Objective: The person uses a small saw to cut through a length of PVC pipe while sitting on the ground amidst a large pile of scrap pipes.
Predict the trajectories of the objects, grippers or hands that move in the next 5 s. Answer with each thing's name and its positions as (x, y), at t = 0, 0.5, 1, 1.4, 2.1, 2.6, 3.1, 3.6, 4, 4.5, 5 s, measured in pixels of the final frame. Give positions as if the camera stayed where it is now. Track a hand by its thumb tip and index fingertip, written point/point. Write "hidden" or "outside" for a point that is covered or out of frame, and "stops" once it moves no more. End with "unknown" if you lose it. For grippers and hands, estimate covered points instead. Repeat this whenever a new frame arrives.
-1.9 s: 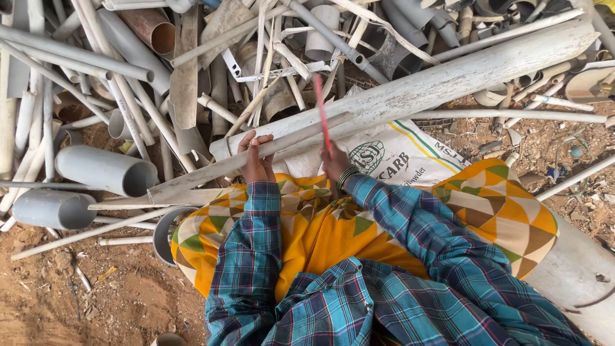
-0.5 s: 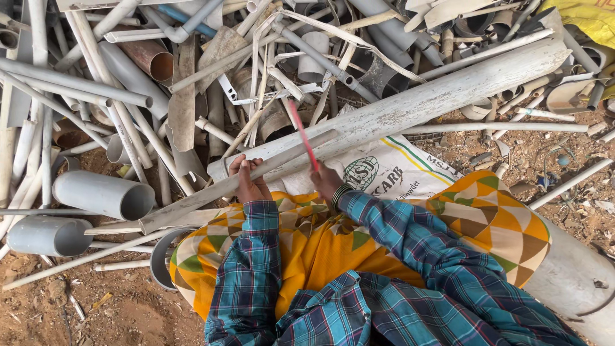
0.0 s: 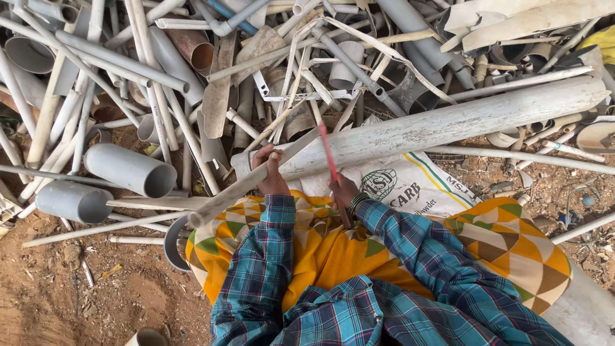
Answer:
narrow grey PVC pipe with tapered end: (261, 173) (260, 172) (267, 167) (285, 143) (278, 134) (277, 129) (276, 134) (278, 131) (277, 144) (252, 160) (256, 164)
small red saw blade: (330, 161) (306, 146) (328, 135) (317, 128) (339, 136) (319, 131) (315, 130) (323, 133) (309, 126) (313, 128) (336, 125)
left hand: (276, 155)/(271, 148) (269, 156)/(265, 149) (267, 152)/(264, 146) (291, 133)/(288, 127) (289, 123)/(290, 119) (290, 120)/(290, 116) (286, 122)/(287, 119) (287, 122)/(287, 119) (287, 133)/(287, 129) (266, 144)/(265, 140) (264, 145)/(263, 141)
right hand: (334, 179)/(335, 179) (328, 173)/(334, 167) (337, 167)/(337, 164) (326, 162)/(326, 159) (334, 150)/(336, 149) (329, 153)/(330, 149) (328, 156)/(327, 152) (329, 154)/(330, 148) (326, 161)/(327, 157) (327, 163)/(330, 158) (331, 161)/(336, 158)

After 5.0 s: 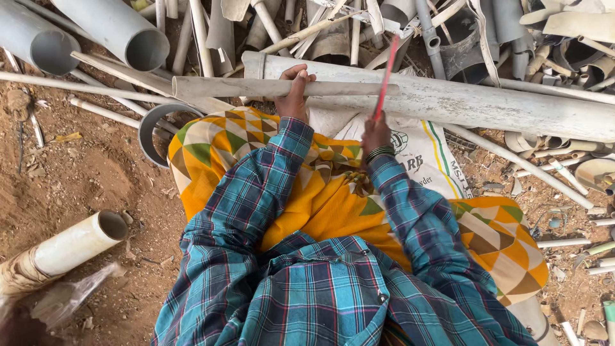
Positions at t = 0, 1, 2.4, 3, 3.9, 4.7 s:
narrow grey PVC pipe with tapered end: (285, 88) (286, 88) (287, 90) (290, 92) (294, 98) (282, 89)
small red saw blade: (385, 81) (390, 89) (366, 78) (376, 80) (344, 74) (326, 74)
left hand: (305, 70)/(304, 65) (315, 73)/(314, 66) (315, 77)/(314, 69) (316, 77)/(315, 70) (329, 84)/(324, 70) (311, 79)/(312, 64)
right hand: (362, 119)/(366, 117) (360, 119)/(361, 118) (357, 119)/(357, 116) (364, 121)/(368, 119) (344, 122)/(350, 113) (349, 119)/(353, 116)

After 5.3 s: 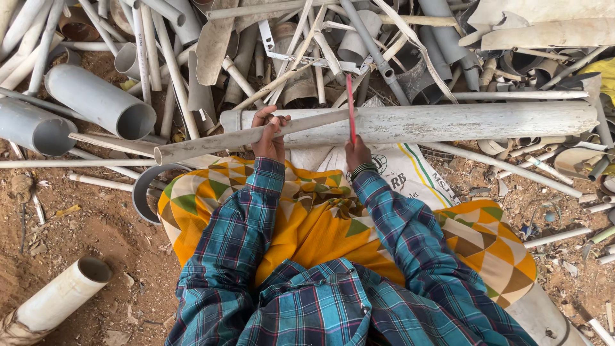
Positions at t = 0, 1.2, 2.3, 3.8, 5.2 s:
narrow grey PVC pipe with tapered end: (254, 136) (258, 133) (266, 130) stops
small red saw blade: (351, 111) (311, 110) (348, 109) (313, 104) (305, 112)
left hand: (277, 119)/(274, 107) (277, 120)/(275, 111) (295, 120)/(290, 117) (293, 122)/(287, 119) (294, 125)/(288, 121)
right hand: (338, 142)/(341, 143) (324, 146)/(328, 140) (336, 144)/(335, 145) (329, 143)/(331, 141) (324, 148)/(326, 145)

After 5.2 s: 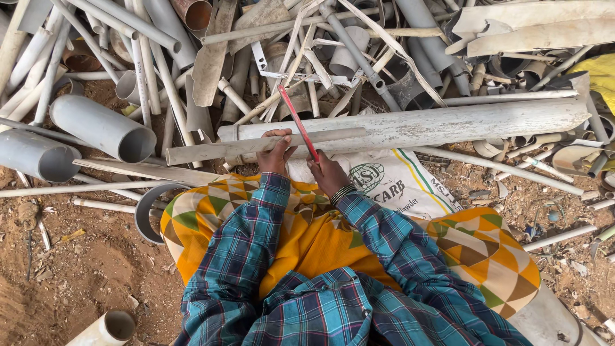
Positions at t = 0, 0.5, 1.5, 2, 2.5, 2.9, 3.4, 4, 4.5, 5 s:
narrow grey PVC pipe with tapered end: (265, 144) (267, 143) (267, 143) (267, 145) (267, 145) (267, 145) (267, 143) (271, 149) stops
small red saw blade: (299, 124) (308, 120) (345, 113) (357, 116) (362, 117) (356, 117) (358, 117) (357, 121) (332, 128) (353, 131)
left hand: (288, 137)/(282, 133) (290, 136)/(285, 133) (287, 135)/(282, 132) (288, 137)/(281, 134) (288, 137)/(282, 134) (286, 137)/(281, 134) (288, 138)/(281, 133) (296, 139)/(290, 132) (298, 131)/(296, 135) (287, 132)/(288, 134)
right hand: (320, 156)/(322, 153) (325, 154)/(328, 152) (339, 149)/(342, 149) (344, 148)/(346, 150) (345, 148)/(346, 150) (340, 150)/(343, 150) (343, 149)/(348, 148) (345, 151)/(346, 152) (329, 158)/(333, 157) (344, 158)/(349, 154)

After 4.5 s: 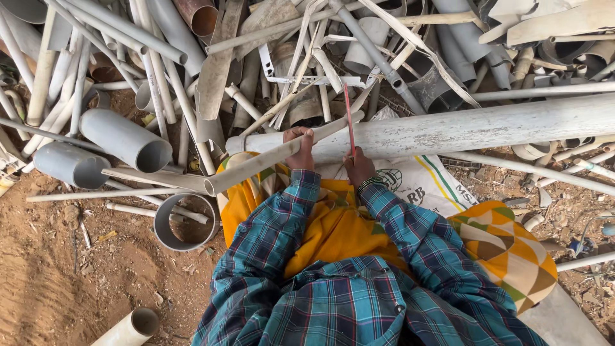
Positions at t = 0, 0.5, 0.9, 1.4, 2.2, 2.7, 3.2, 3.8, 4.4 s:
narrow grey PVC pipe with tapered end: (288, 149) (287, 144) (286, 144) (303, 132) (296, 137) (296, 140) (297, 134) (295, 139) (298, 139)
small red saw blade: (349, 121) (372, 123) (377, 116) (375, 111) (395, 119) (375, 117) (337, 123) (389, 115) (374, 114)
left hand: (311, 128)/(309, 132) (300, 128)/(302, 130) (296, 128)/(299, 130) (312, 120)/(314, 120) (312, 126)/(312, 125) (312, 128)/(311, 128) (309, 124)/(310, 123) (307, 126)/(307, 127) (312, 126)/(312, 126)
right hand: (345, 154)/(350, 152) (362, 153)/(368, 148) (366, 151)/(373, 144) (367, 147)/(371, 145) (379, 150)/(382, 148) (374, 153)/(376, 148) (362, 153)/(365, 144) (378, 149)/(385, 144) (370, 148)/(373, 145)

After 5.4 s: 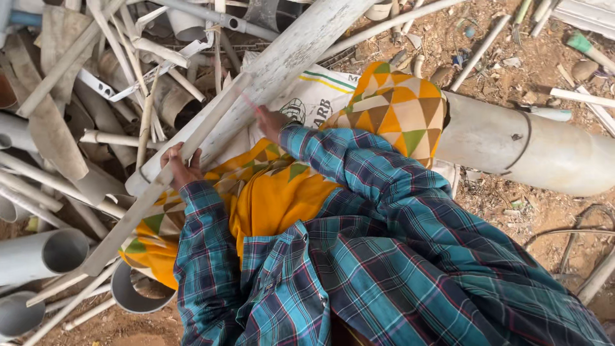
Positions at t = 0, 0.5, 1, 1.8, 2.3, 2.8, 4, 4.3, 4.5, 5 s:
narrow grey PVC pipe with tapered end: (168, 173) (179, 161) (250, 83) (231, 82) (221, 59) (209, 32) (164, 174) (191, 148) (187, 153) (166, 139)
small red saw blade: (242, 94) (206, 85) (263, 81) (244, 82) (236, 68) (228, 53) (188, 124) (224, 60) (236, 89) (216, 90)
short wide grey pipe ring: (143, 284) (143, 284) (143, 284) (110, 323) (157, 286) hidden hidden hidden hidden hidden
left hand: (172, 153)/(176, 152) (189, 138)/(190, 136) (135, 252)/(117, 246) (138, 319)/(134, 324) (160, 291)/(154, 292) (196, 285)/(196, 275) (202, 139)/(194, 134) (220, 125)/(209, 120) (218, 127)/(213, 121) (176, 109)/(163, 100)
right hand: (256, 127)/(257, 118) (238, 125)/(232, 101) (246, 101)/(249, 78) (236, 104)/(229, 84) (252, 90)/(250, 70) (223, 93)/(231, 68) (226, 131)/(217, 112) (241, 118)/(245, 86) (261, 125)/(258, 104) (260, 125)/(255, 106)

